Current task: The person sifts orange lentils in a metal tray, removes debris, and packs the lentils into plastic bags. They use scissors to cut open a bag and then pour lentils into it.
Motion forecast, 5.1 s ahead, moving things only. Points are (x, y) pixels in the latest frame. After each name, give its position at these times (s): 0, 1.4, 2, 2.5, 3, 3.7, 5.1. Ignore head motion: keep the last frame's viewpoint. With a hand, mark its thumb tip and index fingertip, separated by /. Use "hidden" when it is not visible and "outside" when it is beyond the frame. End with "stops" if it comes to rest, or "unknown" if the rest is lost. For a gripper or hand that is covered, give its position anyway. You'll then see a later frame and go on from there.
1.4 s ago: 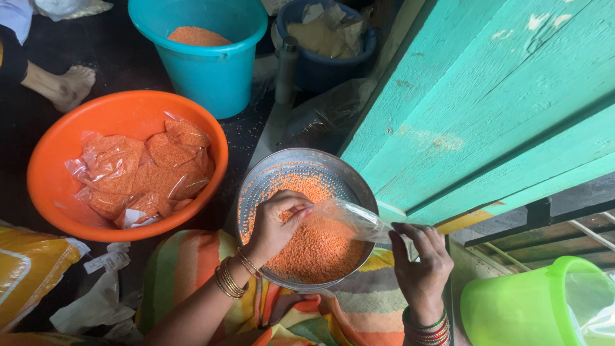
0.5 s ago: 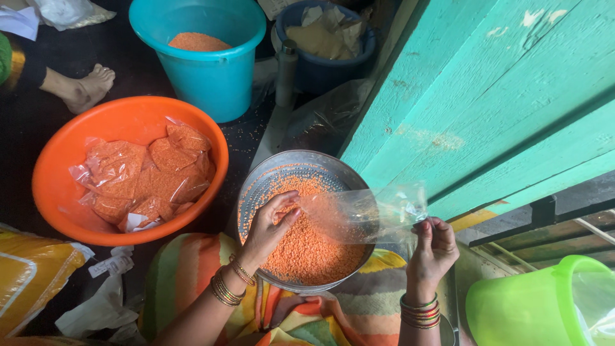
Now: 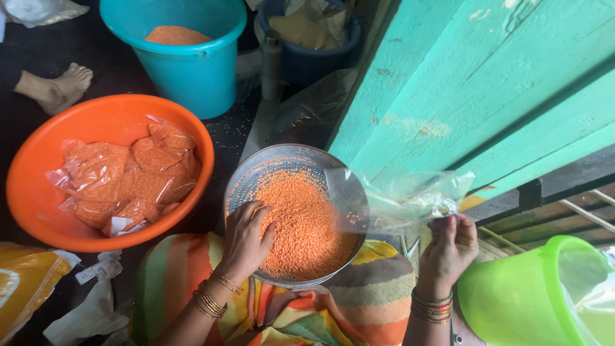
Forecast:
round metal sieve of orange lentils: (296, 215) (279, 209) (281, 208) (280, 206) (281, 205) (282, 210) (282, 211)
clear plastic bag: (399, 200) (611, 281) stops
bunch of empty clear plastic bags: hidden (432, 239) (463, 249) (526, 230) (466, 251) (463, 258) (425, 238)
left hand: (274, 224)/(269, 209) (264, 232)/(259, 223) (262, 232)/(257, 221) (262, 230)/(258, 221) (263, 232)/(259, 223) (261, 233)/(259, 224) (402, 197)/(406, 200)
right hand: (448, 219)/(451, 217) (462, 251)/(463, 252) (482, 261)/(484, 256) (530, 275)/(557, 272) (488, 271)/(492, 262) (490, 274)/(495, 264) (448, 275)/(458, 265)

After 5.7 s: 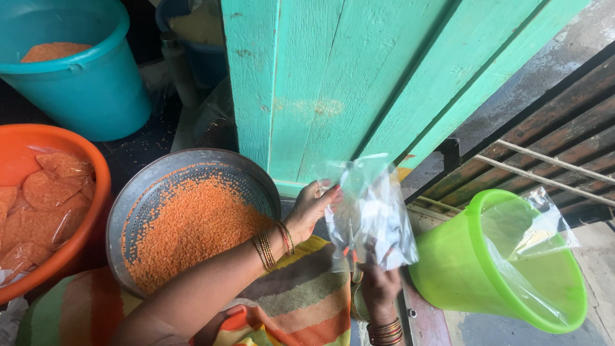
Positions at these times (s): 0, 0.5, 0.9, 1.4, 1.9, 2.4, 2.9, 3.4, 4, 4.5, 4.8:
bunch of empty clear plastic bags: (370, 213) (384, 235) (418, 228) (404, 215) (400, 228) (416, 239) (407, 237) (407, 214) (369, 168) (376, 180) (337, 185)
left hand: (338, 186)/(334, 185) (362, 219)/(361, 218) (373, 260)/(374, 232) (374, 192)/(382, 195) (372, 194)/(385, 200) (377, 208)/(379, 200) (385, 200)/(387, 210) (372, 193)/(384, 203) (334, 155)/(353, 149) (351, 177)/(370, 173) (299, 153)/(317, 146)
right hand: (368, 255)/(363, 257) (362, 232)/(371, 209) (421, 239)/(427, 203) (409, 227)/(405, 200) (400, 226)/(404, 208) (411, 228)/(418, 203) (398, 228)/(386, 204) (397, 226)/(416, 206) (440, 246)/(446, 234) (365, 237)/(373, 222) (340, 261)/(337, 245)

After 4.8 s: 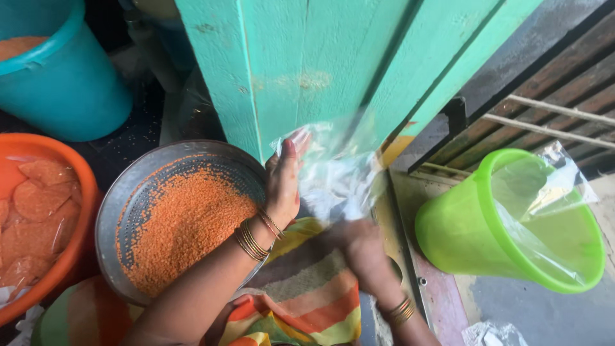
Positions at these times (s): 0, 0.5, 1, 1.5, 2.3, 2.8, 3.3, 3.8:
bunch of empty clear plastic bags: (332, 171) (316, 180) (343, 198) (381, 210) (393, 196) (353, 180) (339, 161) (327, 178)
left hand: (287, 140)/(307, 131) (272, 153)/(292, 146) (294, 163)/(315, 161) (332, 190)/(332, 166) (347, 182)/(367, 183) (303, 161)/(319, 161) (279, 144)/(297, 141) (275, 155)/(296, 156)
right hand: (342, 249)/(337, 232) (391, 237)/(399, 220) (392, 235)/(387, 215) (343, 235)/(353, 204) (366, 209)/(392, 187) (379, 212)/(390, 190) (367, 222)/(376, 204) (356, 250)/(358, 250)

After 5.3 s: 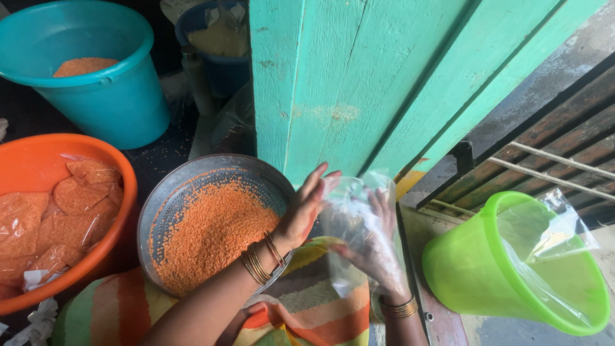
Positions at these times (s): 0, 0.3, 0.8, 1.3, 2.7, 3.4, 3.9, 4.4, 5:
round metal sieve of orange lentils: (216, 229) (216, 229) (216, 229) (216, 229) (216, 229) (237, 224) (212, 233) (242, 226) (275, 218)
bunch of empty clear plastic bags: (357, 229) (369, 240) (367, 241) (324, 150) (498, 232) stops
left hand: (329, 192)/(328, 169) (325, 195)/(343, 200) (331, 204)/(337, 194) (284, 160)/(302, 151) (314, 300)/(323, 282) (161, 231)/(149, 223) (147, 235)/(168, 230) (176, 231)/(191, 224) (210, 221)/(210, 207)
right hand: (338, 248)/(367, 196) (326, 231)/(327, 203) (335, 229)/(332, 202) (392, 244)/(400, 221) (503, 259)/(514, 254) (328, 216)/(327, 204) (279, 228)/(294, 192) (316, 224)/(316, 195) (342, 220)/(342, 198)

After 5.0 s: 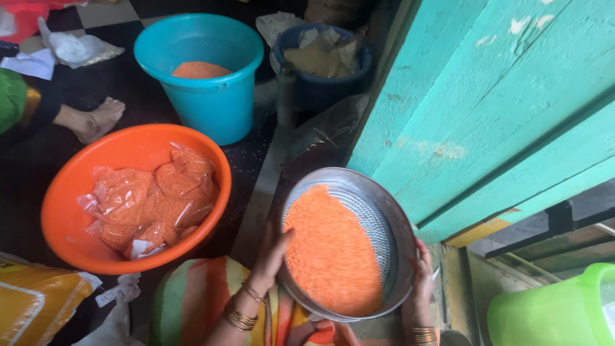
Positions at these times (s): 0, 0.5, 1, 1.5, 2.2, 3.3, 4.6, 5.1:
round metal sieve of orange lentils: (347, 243) (296, 241) (295, 244) (348, 244) (344, 239) (294, 238) (309, 236) (297, 249)
left hand: (285, 234)/(284, 219) (234, 237)/(246, 230) (232, 242)/(243, 236) (288, 238)/(276, 214) (283, 233)/(274, 213) (234, 236)/(245, 229) (249, 235)/(251, 220) (228, 215)/(240, 212)
right hand: (410, 260)/(412, 236) (370, 256)/(373, 228) (367, 258)/(376, 228) (408, 262)/(412, 234) (405, 257)/(408, 229) (363, 255)/(373, 226) (378, 249)/(384, 224) (364, 269)/(374, 243)

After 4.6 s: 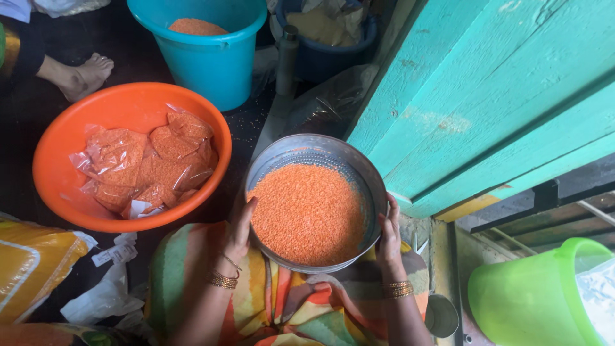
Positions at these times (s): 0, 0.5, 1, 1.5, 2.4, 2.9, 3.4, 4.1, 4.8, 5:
round metal sieve of orange lentils: (315, 203) (304, 215) (300, 215) (300, 217) (307, 215) (308, 211) (310, 214) stops
left hand: (254, 200)/(255, 187) (233, 180)/(244, 178) (229, 181)/(237, 181) (233, 179)/(242, 181) (238, 185)/(241, 178) (239, 185)/(242, 179) (242, 188)/(246, 184) (243, 187)/(248, 187) (243, 189)/(248, 191) (243, 189)/(248, 192)
right hand: (381, 218)/(387, 194) (367, 236)/(377, 212) (323, 203)/(321, 197) (316, 202)/(317, 198) (348, 224)/(342, 216) (325, 244)/(321, 232) (267, 239)/(264, 232) (302, 221)/(299, 217) (277, 264)/(255, 252) (262, 254)/(237, 235)

